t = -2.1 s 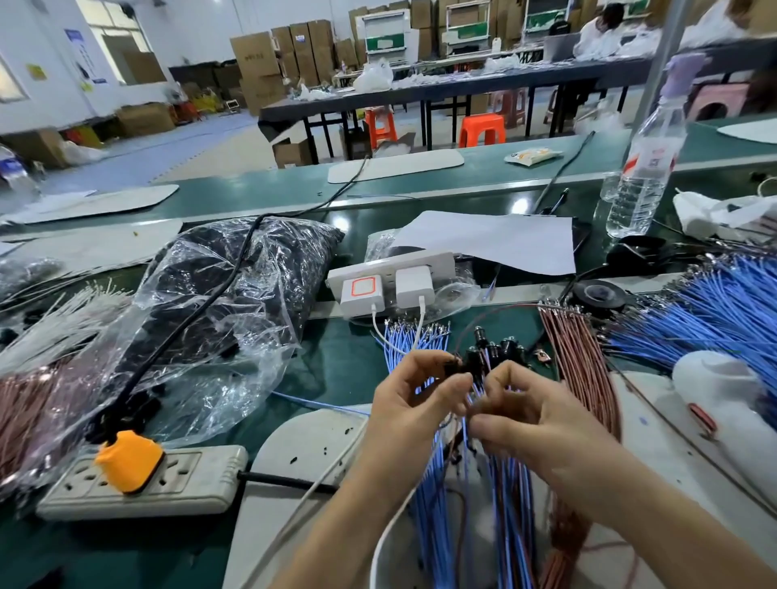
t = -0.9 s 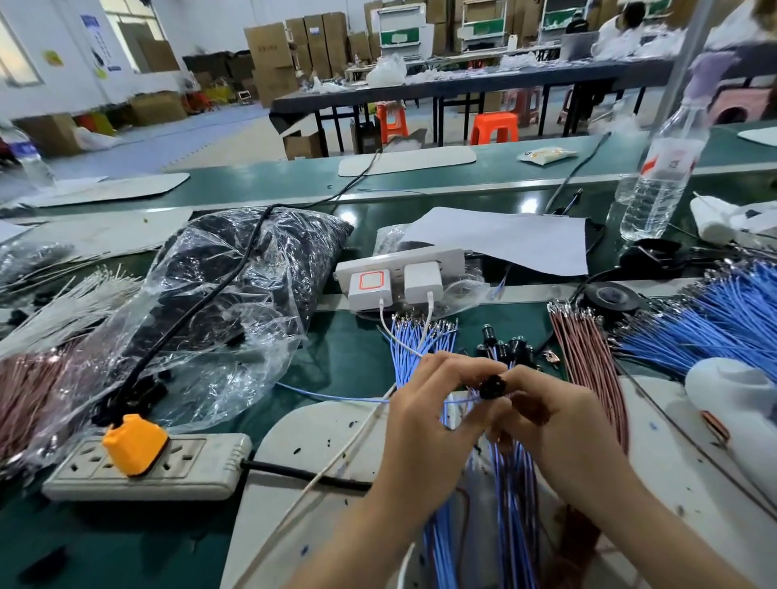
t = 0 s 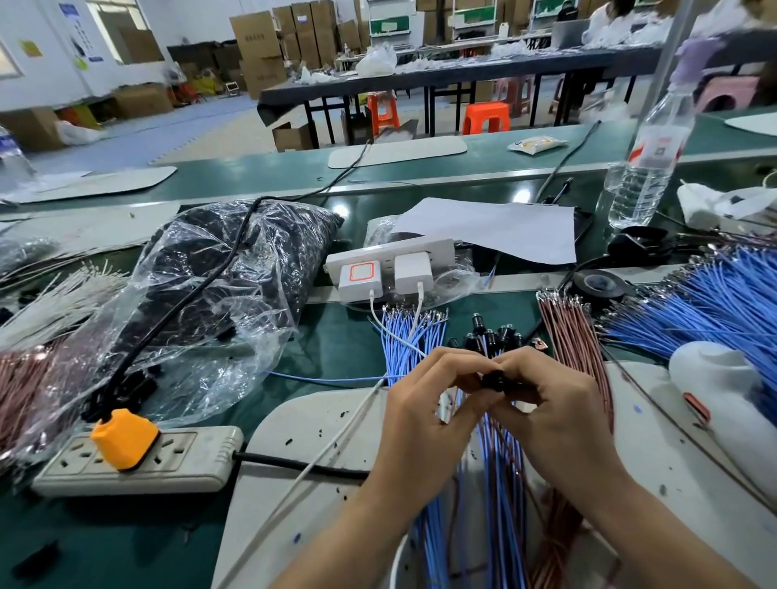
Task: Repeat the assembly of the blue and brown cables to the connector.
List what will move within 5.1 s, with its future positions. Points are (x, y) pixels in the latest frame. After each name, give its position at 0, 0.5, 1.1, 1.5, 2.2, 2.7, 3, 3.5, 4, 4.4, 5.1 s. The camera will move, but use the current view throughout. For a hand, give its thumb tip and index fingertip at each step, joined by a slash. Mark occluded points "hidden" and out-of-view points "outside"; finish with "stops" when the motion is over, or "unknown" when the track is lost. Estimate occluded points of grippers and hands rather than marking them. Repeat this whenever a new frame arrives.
black connector: (493, 380) (487, 377) (489, 376) (495, 377) (486, 380) (496, 381) (496, 386) (454, 348) (448, 346) (449, 349) (468, 367)
blue wire: (376, 378) (375, 378) (374, 381) (377, 381) (375, 381) (379, 377) (379, 375) (361, 369) (358, 364) (358, 364) (372, 364)
brown wire: hidden hidden hidden hidden hidden hidden hidden (514, 443) (506, 447) (509, 452) (536, 473)
left hand: (494, 386)/(497, 368) (489, 384)/(491, 366) (490, 376)/(490, 363) (487, 380)/(490, 364) (481, 380)/(483, 366) (489, 384)/(494, 365) (490, 390)/(498, 369) (453, 359)/(450, 345) (451, 357)/(452, 343) (454, 361)/(456, 346) (478, 377)/(478, 352)
right hand: (476, 395)/(480, 379) (471, 389)/(483, 389) (476, 392)/(469, 383) (477, 390)/(471, 379) (480, 398)/(483, 396) (479, 393)/(487, 394) (480, 398)/(487, 400) (501, 307)/(481, 295) (432, 293)/(435, 289) (451, 267)/(449, 264) (484, 363)/(476, 345)

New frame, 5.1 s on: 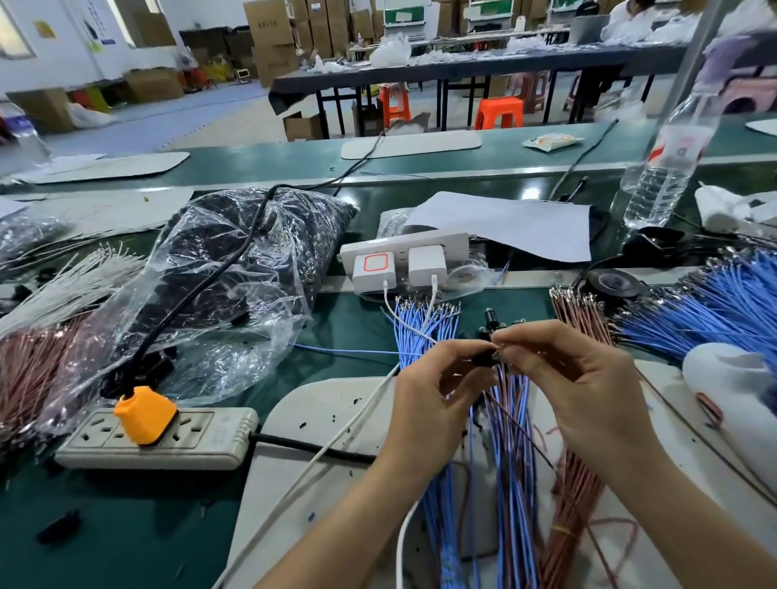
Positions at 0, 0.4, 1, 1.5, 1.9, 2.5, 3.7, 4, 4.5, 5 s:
black connector: (484, 358) (491, 361) (509, 366) (516, 379) (518, 385) (524, 390) outside (637, 309) (559, 342) hidden
blue wire: (388, 352) (392, 355) (387, 391) (388, 393) (387, 395) (392, 397) (651, 334) (580, 440) (555, 471) (554, 525)
brown wire: (549, 464) (550, 468) (514, 486) (523, 501) (526, 506) (532, 510) (642, 339) hidden hidden hidden
small bundle of blue wires: (437, 468) (437, 468) (437, 468) (437, 468) (437, 468) (437, 468) (437, 468) (437, 468) (437, 468) (434, 449)
left hand: (493, 369)/(495, 344) (496, 373)/(501, 352) (514, 372)/(514, 375) (509, 380)/(506, 377) (508, 382)/(503, 377) (517, 392)/(514, 383) (502, 392)/(537, 369) outside (437, 395)/(420, 395) (439, 396)/(415, 396)
right hand: (502, 355)/(494, 337) (500, 356)/(492, 343) (518, 357)/(507, 350) (526, 371)/(516, 373) (529, 379)/(521, 381) (530, 387)/(527, 392) outside (595, 298)/(612, 293) (527, 343)/(530, 312) (489, 368)/(478, 369)

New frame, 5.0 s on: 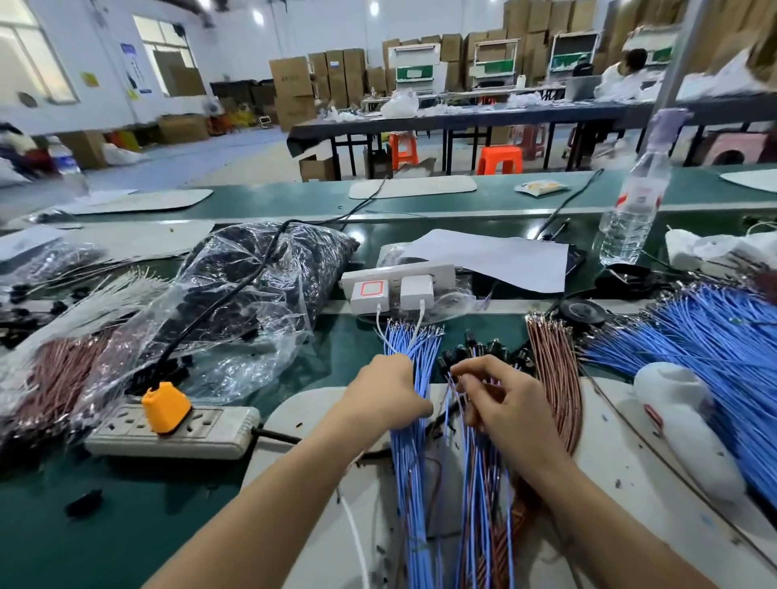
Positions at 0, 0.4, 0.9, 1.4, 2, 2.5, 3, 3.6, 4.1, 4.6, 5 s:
black connector: hidden hidden hidden hidden hidden hidden (435, 343) (456, 362) (458, 371) stops
blue wire: (447, 401) (457, 387) (525, 354) (449, 404) (506, 361) (520, 357) (535, 350) (581, 344) (575, 367) (575, 409) (577, 404)
small bundle of blue wires: (409, 443) (412, 466) (419, 456) (403, 469) (388, 442) stops
left hand: (420, 403)/(396, 399) (459, 401)/(448, 396) (462, 478)/(456, 479) (424, 480)/(438, 465) (308, 329)/(316, 331) (243, 324)/(263, 314) (440, 334)/(436, 329) (452, 374)/(467, 349) (461, 380)/(466, 359) (462, 375)/(461, 357) (463, 383)/(463, 361)
right hand: (461, 376)/(451, 376) (453, 372)/(444, 378) (554, 316)/(534, 312) (436, 414)/(423, 425) (499, 353)/(476, 354) (494, 360)/(470, 360) (514, 347)/(488, 346) (571, 330)/(535, 340) (543, 343)/(511, 352) (473, 371)/(470, 364) (470, 375)/(468, 364)

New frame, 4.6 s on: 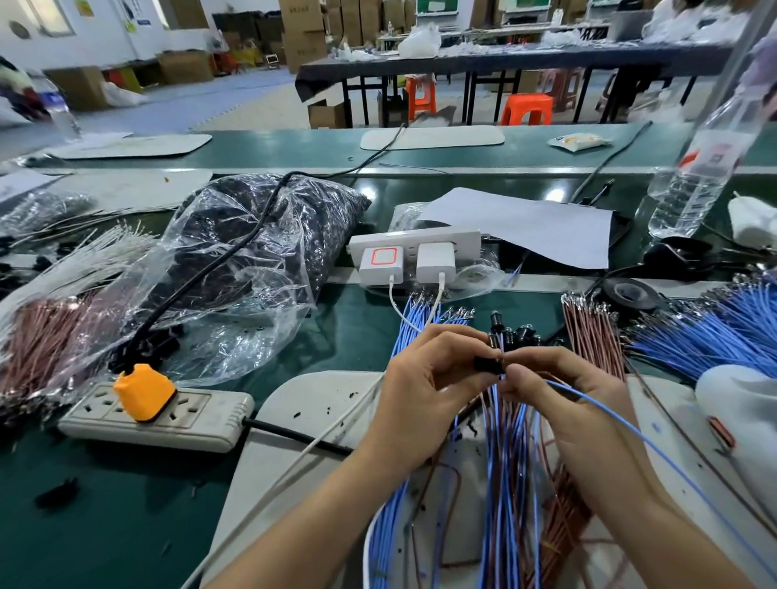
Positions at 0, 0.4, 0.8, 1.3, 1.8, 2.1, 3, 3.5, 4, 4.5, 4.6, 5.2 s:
black connector: (488, 364) (490, 368) (500, 387) (498, 407) (441, 334) (471, 359) (478, 371) (483, 372) (479, 371) (494, 380) (501, 382) (625, 337)
blue wire: (637, 431) (643, 427) (655, 414) (657, 411) (658, 412) (664, 339) (659, 389) (652, 390) (652, 397) (654, 409) (654, 393) (461, 310)
left hand: (490, 373)/(492, 352) (491, 382)/(495, 358) (493, 397)/(505, 374) (498, 398)/(518, 393) (452, 350)/(451, 330) (478, 373)/(480, 354) (496, 384)/(492, 360) (498, 383)/(497, 360) (496, 380)/(493, 359) (508, 395)/(478, 389) (505, 397)/(488, 386) (327, 310)/(336, 295)
right hand: (505, 370)/(502, 362) (502, 376)/(502, 364) (512, 392)/(514, 402) (513, 421)/(506, 422) (511, 386)/(517, 375) (569, 330)/(567, 328) (569, 348)/(546, 345) (558, 353)/(538, 351) (540, 356)/(518, 359) (496, 376)/(489, 366) (503, 367)/(496, 362) (649, 311)/(672, 317)

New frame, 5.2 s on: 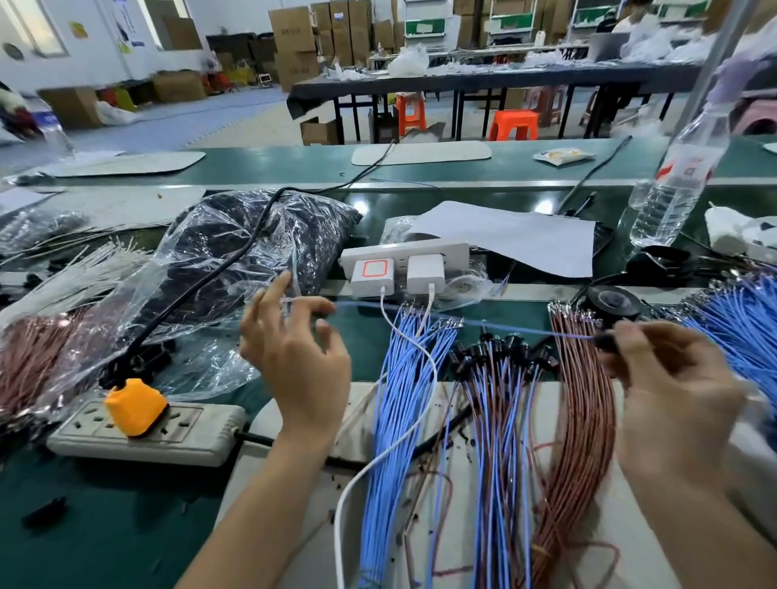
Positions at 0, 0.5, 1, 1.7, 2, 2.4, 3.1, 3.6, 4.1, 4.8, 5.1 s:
black connector: (606, 341) (492, 386) (492, 384) (493, 386) (495, 386) (503, 372) (463, 359) (465, 360) (479, 372) (481, 375) (507, 414)
blue wire: (449, 318) (381, 337) (386, 335) (385, 333) (383, 332) (387, 324) (379, 320) (390, 316) (391, 327) (386, 322) (396, 327)
brown wire: hidden hidden hidden hidden hidden hidden (561, 398) (566, 381) (527, 362) (523, 405) (538, 431)
left hand: (319, 321)/(327, 306) (480, 388)/(486, 375) (476, 384)/(491, 369) (476, 380)/(490, 372) (477, 380)/(490, 372) (486, 389)/(491, 355) (472, 372)/(480, 350) (480, 373)/(483, 352) (487, 388)/(495, 364) (488, 391)/(497, 375) (506, 423)/(516, 406)
right hand: (628, 316)/(649, 321) (474, 389)/(492, 362) (478, 390)/(481, 364) (481, 391)/(482, 370) (482, 393)/(483, 370) (483, 387)/(508, 366) (541, 400)/(561, 420) (557, 374)/(564, 380) (528, 360)/(532, 360) (521, 359)/(513, 350) (545, 350)/(569, 298)

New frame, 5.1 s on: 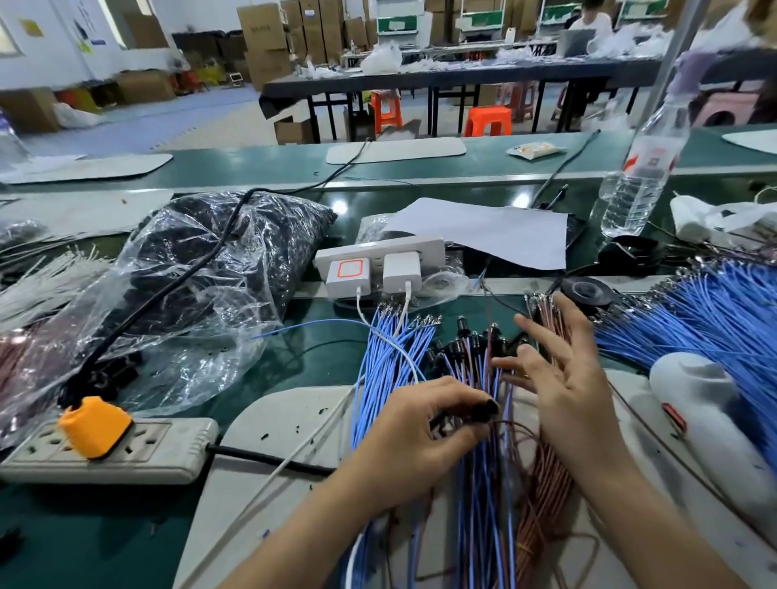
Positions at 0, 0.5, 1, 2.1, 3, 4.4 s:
black connector: (484, 410) (486, 410) (433, 352) (458, 374) (457, 382) (399, 251)
blue wire: (370, 328) (366, 327) (345, 321) (356, 317) (345, 306) (286, 312)
brown wire: (516, 425) (509, 384) (510, 348) (564, 331) (598, 335) (432, 202)
left hand: (484, 419)/(493, 402) (486, 418)/(496, 397) (445, 368)/(453, 351) (464, 389)/(477, 362) (468, 387)/(477, 351) (409, 266)/(414, 237)
right hand: (521, 344)/(542, 290) (501, 356)/(510, 358) (527, 336)/(527, 306) (593, 312)/(555, 308) (577, 321)/(537, 312) (402, 140)/(391, 158)

